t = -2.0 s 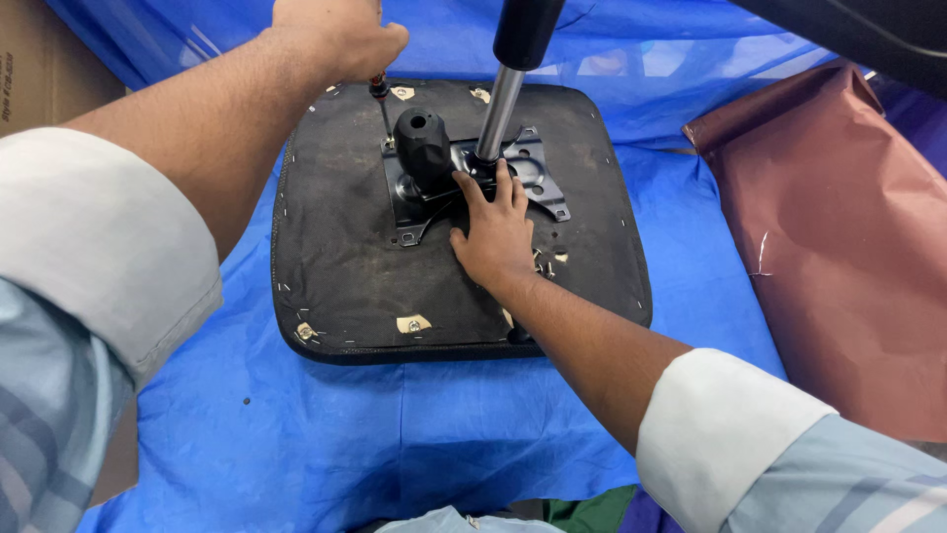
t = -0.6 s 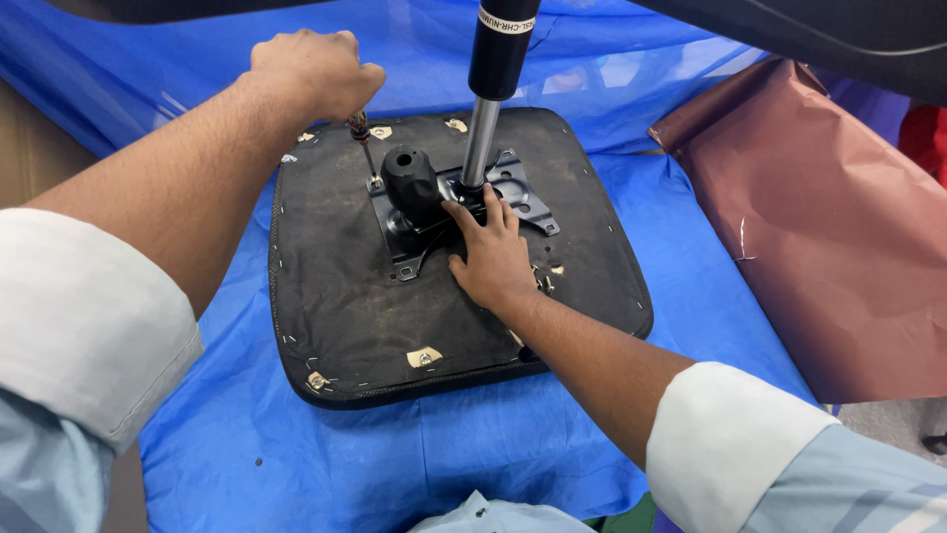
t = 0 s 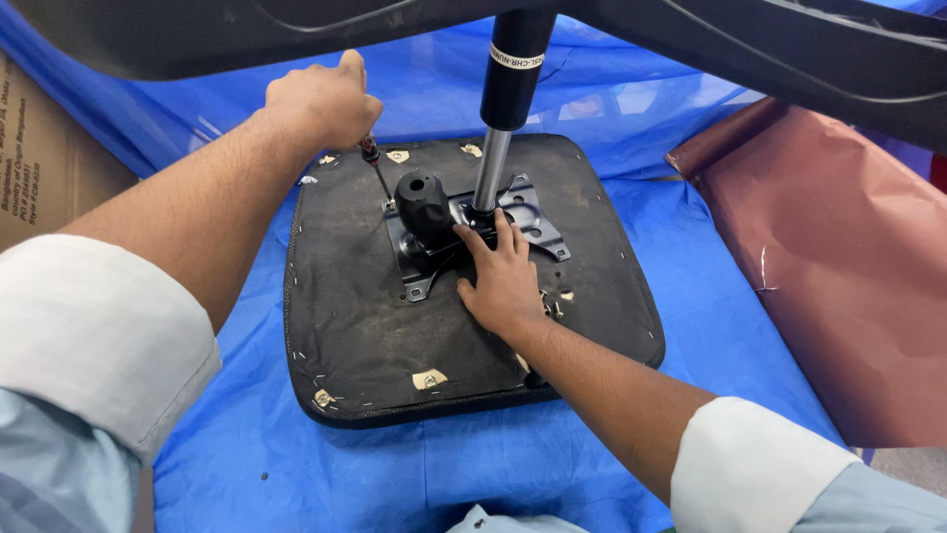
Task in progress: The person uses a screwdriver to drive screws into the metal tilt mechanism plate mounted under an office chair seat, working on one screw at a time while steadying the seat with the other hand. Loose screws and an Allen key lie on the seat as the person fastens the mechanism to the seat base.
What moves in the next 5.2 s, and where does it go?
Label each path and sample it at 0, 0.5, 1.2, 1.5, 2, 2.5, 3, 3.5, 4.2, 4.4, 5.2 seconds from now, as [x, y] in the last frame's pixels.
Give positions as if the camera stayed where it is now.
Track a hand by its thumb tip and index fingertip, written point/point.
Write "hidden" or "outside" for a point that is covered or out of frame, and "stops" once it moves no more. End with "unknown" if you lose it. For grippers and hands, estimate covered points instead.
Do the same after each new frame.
screwdriver with dark patterned handle: [367, 145] [369, 145] [366, 144] [365, 145] [370, 147] [371, 146] [369, 146] [369, 144] [370, 150] [351, 151] [382, 263]
left hand: [364, 105]/[347, 81] [367, 102]/[343, 89] [362, 94]/[340, 89] [360, 92]/[338, 100] [369, 96]/[351, 100] [373, 98]/[351, 91] [366, 94]/[351, 88] [373, 82]/[348, 89] [368, 99]/[352, 101] [340, 105]/[325, 113] [383, 203]/[381, 181]

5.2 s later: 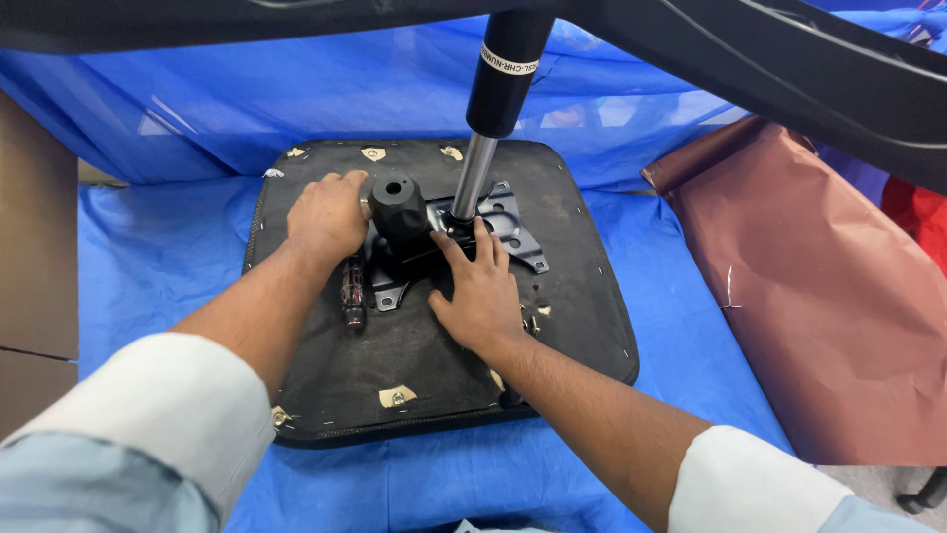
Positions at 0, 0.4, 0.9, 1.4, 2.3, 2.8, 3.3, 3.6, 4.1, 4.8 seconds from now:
left hand: [361, 208]/[360, 184] [357, 213]/[362, 198] [352, 215]/[356, 201] [351, 203]/[350, 205] [349, 212]/[349, 214] [361, 204]/[343, 211] [356, 211]/[351, 201] [358, 211]/[359, 201] [366, 211]/[349, 208] [362, 208]/[353, 195]

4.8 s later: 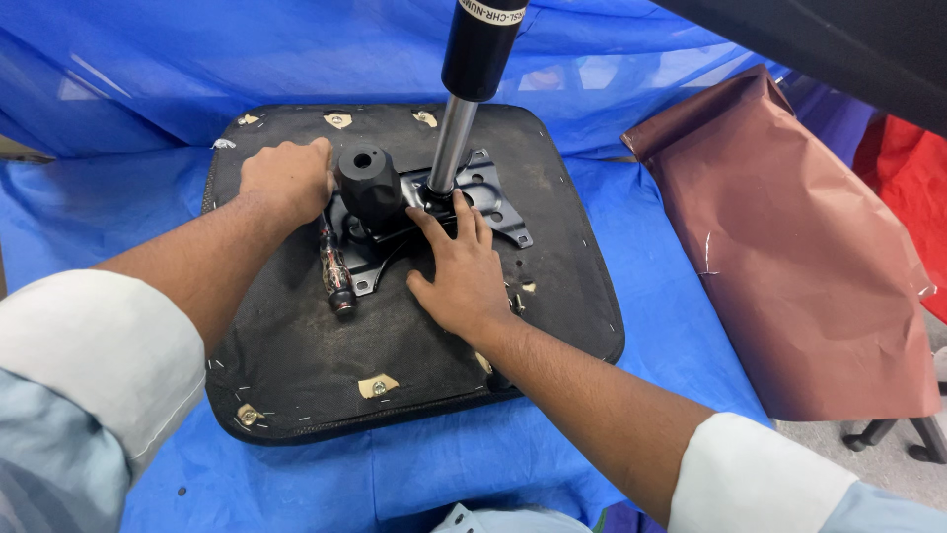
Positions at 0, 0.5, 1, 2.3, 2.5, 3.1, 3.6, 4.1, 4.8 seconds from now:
brass-colored screw: hidden hidden hidden hidden hidden hidden hidden [300, 193] [305, 213]
left hand: [330, 181]/[318, 166] [318, 188]/[310, 169] [333, 175]/[312, 176] [325, 180]/[328, 172] [324, 178]/[321, 177] [323, 174]/[311, 162] [341, 201]/[326, 169] [313, 204]/[308, 196] [319, 210]/[317, 179]

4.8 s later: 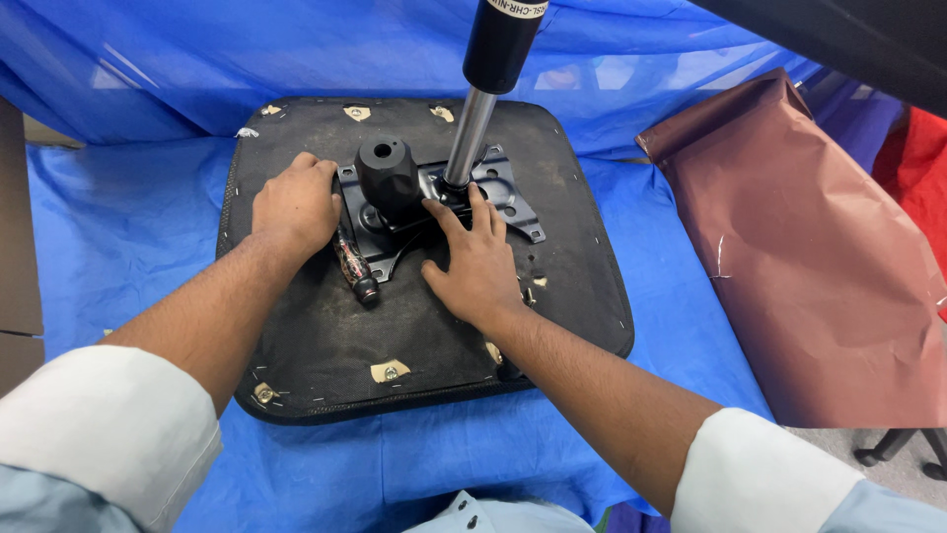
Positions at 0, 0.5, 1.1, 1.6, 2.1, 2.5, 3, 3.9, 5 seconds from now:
screwdriver with dark patterned handle: [348, 255] [348, 255] [349, 278] [303, 299] [316, 315] [303, 331] [299, 341] [332, 354] [375, 336]
left hand: [336, 202]/[334, 172] [357, 248]/[325, 212] [384, 341]/[370, 293] [354, 286]/[331, 292] [356, 303]/[323, 338] [343, 316]/[310, 357] [330, 331]/[310, 351] [370, 345]/[344, 380] [403, 334]/[360, 320]
right hand: [429, 268]/[429, 199] [441, 251]/[444, 188] [558, 342]/[553, 322] [573, 307]/[562, 298] [437, 424]/[405, 405] [409, 437]/[387, 385] [408, 388]/[402, 359] [392, 389]/[390, 377] [391, 392]/[397, 382]

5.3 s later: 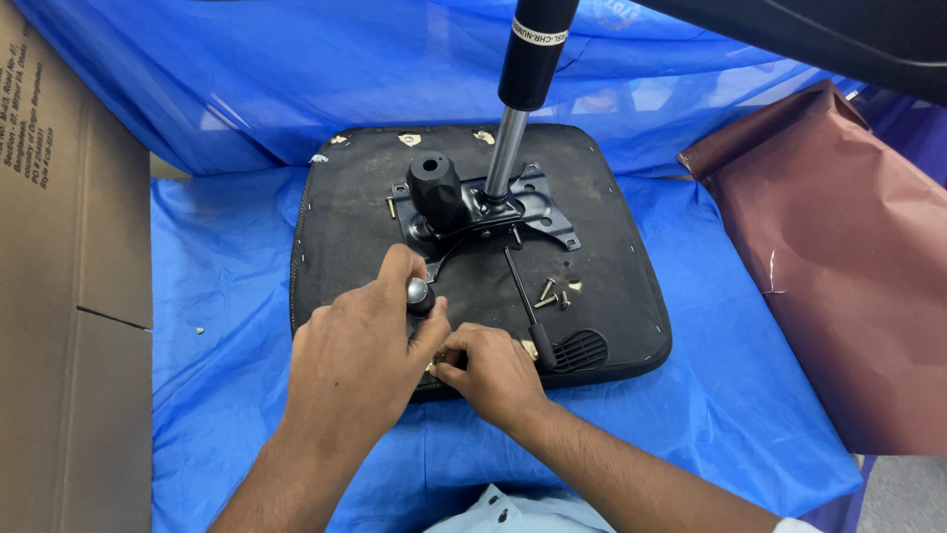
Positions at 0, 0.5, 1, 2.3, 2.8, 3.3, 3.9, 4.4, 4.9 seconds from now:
screwdriver with dark patterned handle: [422, 302] [438, 308] [430, 290] hidden hidden [417, 307] [441, 299] [427, 314] [417, 314]
left hand: [441, 300]/[411, 278] [456, 306]/[433, 290] [438, 292]/[420, 285] [438, 294]/[407, 307] [444, 287]/[418, 306] [440, 282]/[419, 294] [457, 288]/[455, 271] [448, 276]/[442, 264] [453, 283]/[425, 285]

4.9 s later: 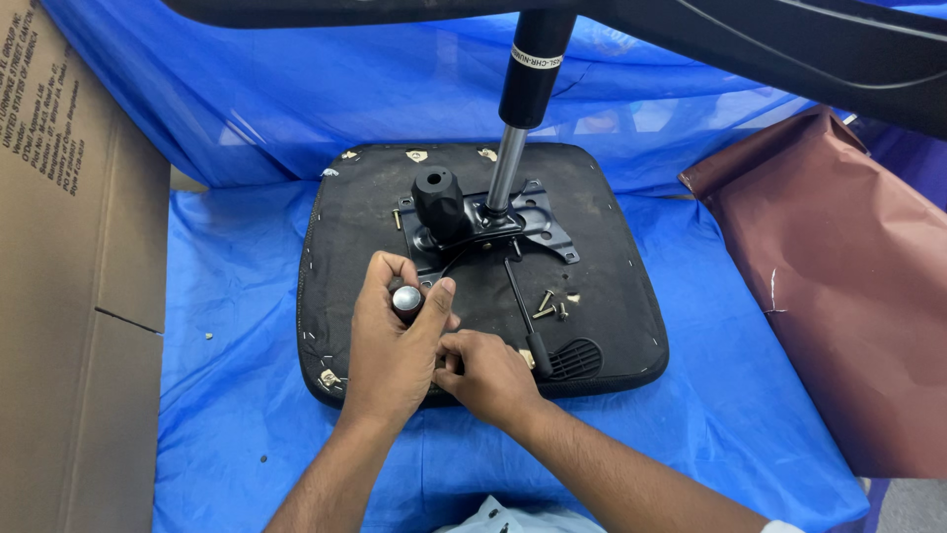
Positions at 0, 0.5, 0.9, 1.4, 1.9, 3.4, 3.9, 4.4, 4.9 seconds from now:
screwdriver with dark patterned handle: [411, 312] [425, 296] [431, 306] [394, 317] [427, 295] [407, 305] [408, 306] [411, 295] [427, 287]
left hand: [446, 283]/[420, 285] [449, 285]/[439, 269] [431, 283]/[449, 254] [435, 281]/[416, 295] [440, 282]/[444, 261] [445, 278]/[426, 278] [435, 273]/[411, 287] [429, 264]/[419, 266] [431, 272]/[446, 249]
right hand: [434, 379]/[450, 377] [436, 374]/[446, 369] stops

